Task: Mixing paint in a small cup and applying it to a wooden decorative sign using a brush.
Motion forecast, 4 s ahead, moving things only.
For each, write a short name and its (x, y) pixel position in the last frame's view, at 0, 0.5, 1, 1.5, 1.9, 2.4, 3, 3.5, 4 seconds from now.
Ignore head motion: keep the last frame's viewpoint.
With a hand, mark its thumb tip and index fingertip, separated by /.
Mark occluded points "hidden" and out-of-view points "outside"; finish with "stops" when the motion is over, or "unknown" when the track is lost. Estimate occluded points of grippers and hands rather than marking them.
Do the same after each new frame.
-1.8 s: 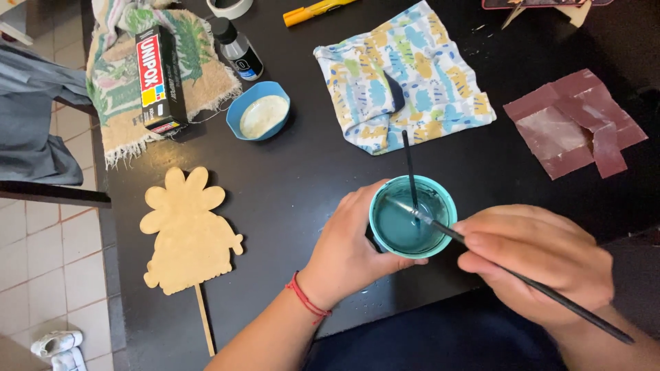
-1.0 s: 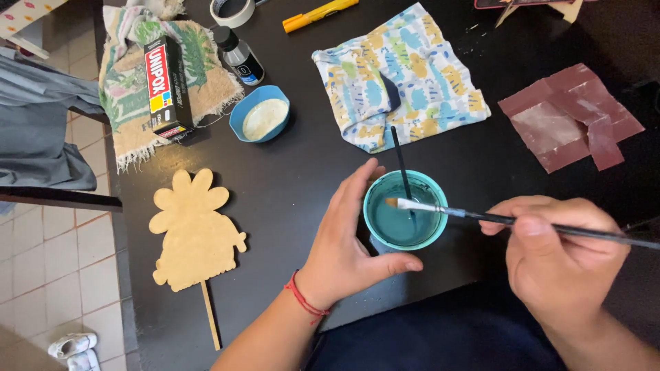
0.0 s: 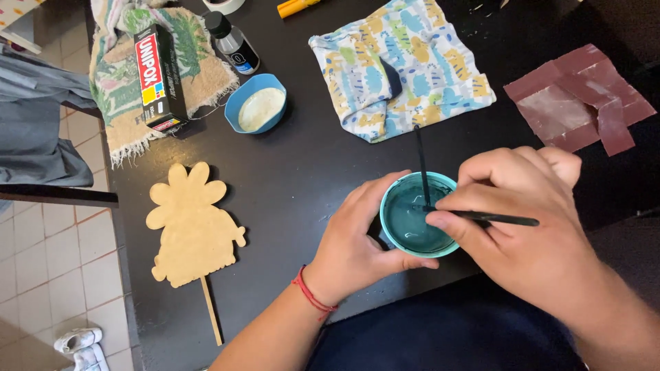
flat paintbrush with long black handle: (469, 215) (539, 206) (566, 205) (566, 207) (569, 209) (575, 220) (575, 217) (580, 229) (577, 211)
left hand: (436, 270)/(411, 178) (426, 275)/(393, 164) (409, 219)/(415, 211) (410, 201)/(413, 210) (422, 198)/(423, 213) (429, 204)/(432, 221) (427, 212)/(438, 222) (458, 223)/(435, 235) (457, 228)/(432, 237)
right hand: (432, 213)/(443, 219) (529, 197)/(519, 198) (587, 189)/(549, 197) (587, 188)/(551, 200) (596, 195)/(561, 201) (617, 206)/(573, 217) (634, 206)/(588, 210) (623, 224)/(589, 217) (645, 199)/(605, 200)

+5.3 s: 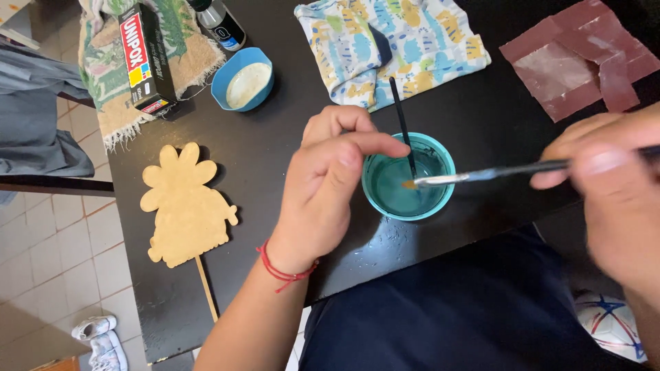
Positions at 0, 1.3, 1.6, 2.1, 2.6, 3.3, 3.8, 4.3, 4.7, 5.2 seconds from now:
flat paintbrush with long black handle: (547, 166) (548, 150) (555, 144) (553, 165) (554, 152) (560, 179) (562, 167) (565, 169) (569, 165) (560, 176)
left hand: (351, 148)/(403, 150) (397, 166)/(410, 176) (402, 167)/(413, 172) (403, 162)/(405, 172) (407, 166)/(406, 179) (407, 165)/(412, 182) (412, 169)/(414, 183) (413, 172)/(415, 188) (391, 172)/(419, 150) (413, 169)/(408, 186)
right hand: (586, 146)/(580, 157) (580, 121)/(550, 139) (605, 119)/(571, 128) (584, 161)/(550, 152) (495, 142)/(474, 170) (496, 158)/(472, 195) (500, 157)/(477, 187) (503, 158)/(480, 186) (513, 153)/(490, 181) (504, 161)/(484, 186)

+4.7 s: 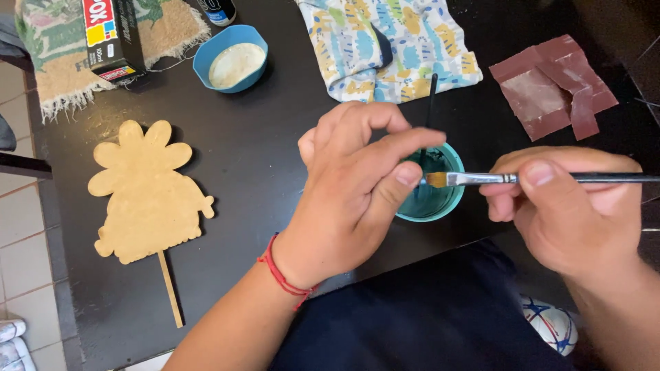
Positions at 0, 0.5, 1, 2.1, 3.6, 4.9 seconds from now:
flat paintbrush with long black handle: (572, 177) (562, 187) (571, 188) (573, 173) (527, 167) (556, 139)
left hand: (417, 169)/(440, 151) (432, 169)/(423, 187) (435, 167)/(427, 189) (424, 179)/(421, 175) (404, 156)/(418, 163) (415, 170)/(420, 179)
right hand: (523, 162)/(493, 187) (512, 169)/(487, 192) (524, 166)/(497, 190) (435, 174)/(465, 194) (449, 169)/(434, 171) (545, 131)/(549, 124)

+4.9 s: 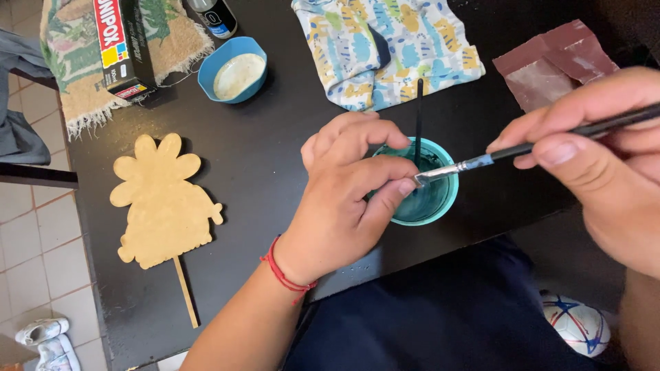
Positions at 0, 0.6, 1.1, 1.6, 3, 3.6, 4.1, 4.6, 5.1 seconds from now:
flat paintbrush with long black handle: (552, 140) (541, 201) (565, 161) (541, 165) (554, 189) (603, 137) (599, 2) outside outside
left hand: (409, 176)/(415, 184) (410, 168)/(414, 183) (425, 174)/(428, 190) (417, 173)/(420, 192) (439, 192)/(435, 190) (401, 166)/(398, 178) (310, 71)/(332, 46) (345, 67)/(343, 55) (367, 85)/(360, 52)
right hand: (538, 133)/(545, 124) (525, 205)/(527, 196) (577, 167)/(561, 138) (463, 165)/(455, 196) (462, 175)/(457, 201) (562, 142)/(545, 150) outside/(501, 35) (377, 37)/(386, 58) (408, 9)/(406, 22)

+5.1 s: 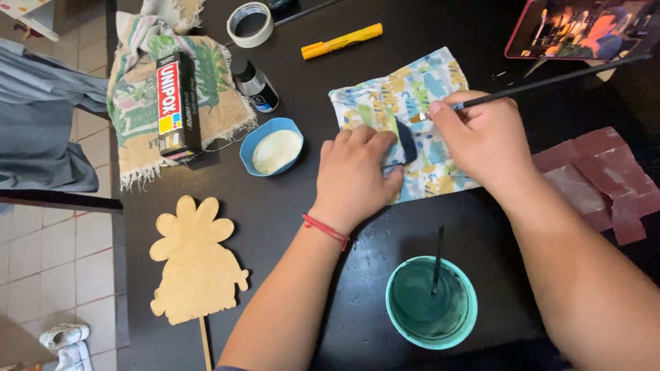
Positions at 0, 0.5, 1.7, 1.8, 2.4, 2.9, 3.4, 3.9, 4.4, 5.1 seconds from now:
flat paintbrush with long black handle: (516, 91) (508, 135) (501, 132) (498, 133) (462, 147) (459, 153) (512, 126) (578, 103) (495, 121) (486, 118)
white cloth with blue and yellow pattern: (404, 129) (401, 128) (411, 130) (396, 127) (394, 152) (392, 154) (376, 157) (396, 164) (363, 165) (376, 179)
left hand: (393, 169)/(389, 139) (327, 127)/(344, 119) (351, 142)/(350, 135) (314, 130)/(323, 124) (327, 122)/(346, 129) (353, 136)/(360, 143) (361, 138)/(352, 139) (368, 164)/(365, 154) (348, 168)/(345, 153) (390, 167)/(385, 154)
right hand: (437, 109)/(435, 119) (443, 122)/(408, 124) (460, 92)/(450, 86) (458, 96)/(449, 83) (411, 131)/(408, 101) (428, 140)/(397, 140) (452, 128)/(432, 133) (523, 86)/(499, 87) (433, 134)/(422, 135) (425, 129)/(416, 141)

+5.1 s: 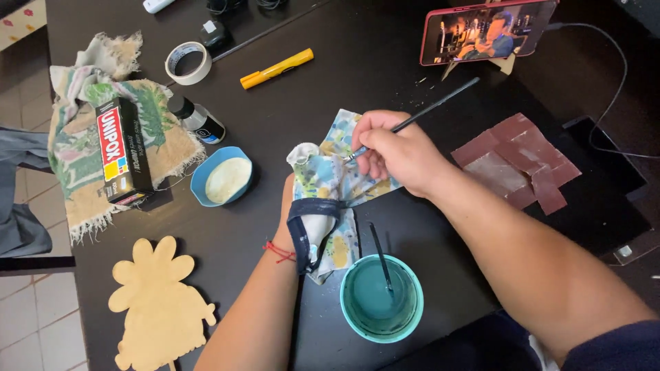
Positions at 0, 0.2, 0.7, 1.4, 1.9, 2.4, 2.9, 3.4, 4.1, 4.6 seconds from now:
flat paintbrush with long black handle: (409, 121) (407, 111) (411, 111) (411, 117) (410, 120) (414, 119) (423, 115) (416, 121) (404, 122) (406, 140)
white cloth with blue and yellow pattern: (332, 191) (332, 192) (323, 194) (331, 196) (328, 198) (328, 196) (318, 193) (329, 193) (327, 193) (323, 203)
left hand: (340, 177)/(335, 166) (333, 170)/(337, 169) (339, 176)/(335, 156) (334, 177)/(334, 151) (331, 174)/(337, 154) (323, 166)/(335, 150) (315, 165)/(332, 154) (338, 168)/(345, 167) (332, 167)/(335, 159) (318, 170)/(328, 163)
right hand: (360, 138)/(354, 150) (356, 137)/(355, 162) (364, 134)/(362, 159) (354, 142)/(353, 168) (348, 140)/(349, 170) (357, 133)/(356, 161) (365, 128)/(365, 158) (349, 139)/(350, 167) (340, 140)/(340, 167) (334, 154)/(338, 187)

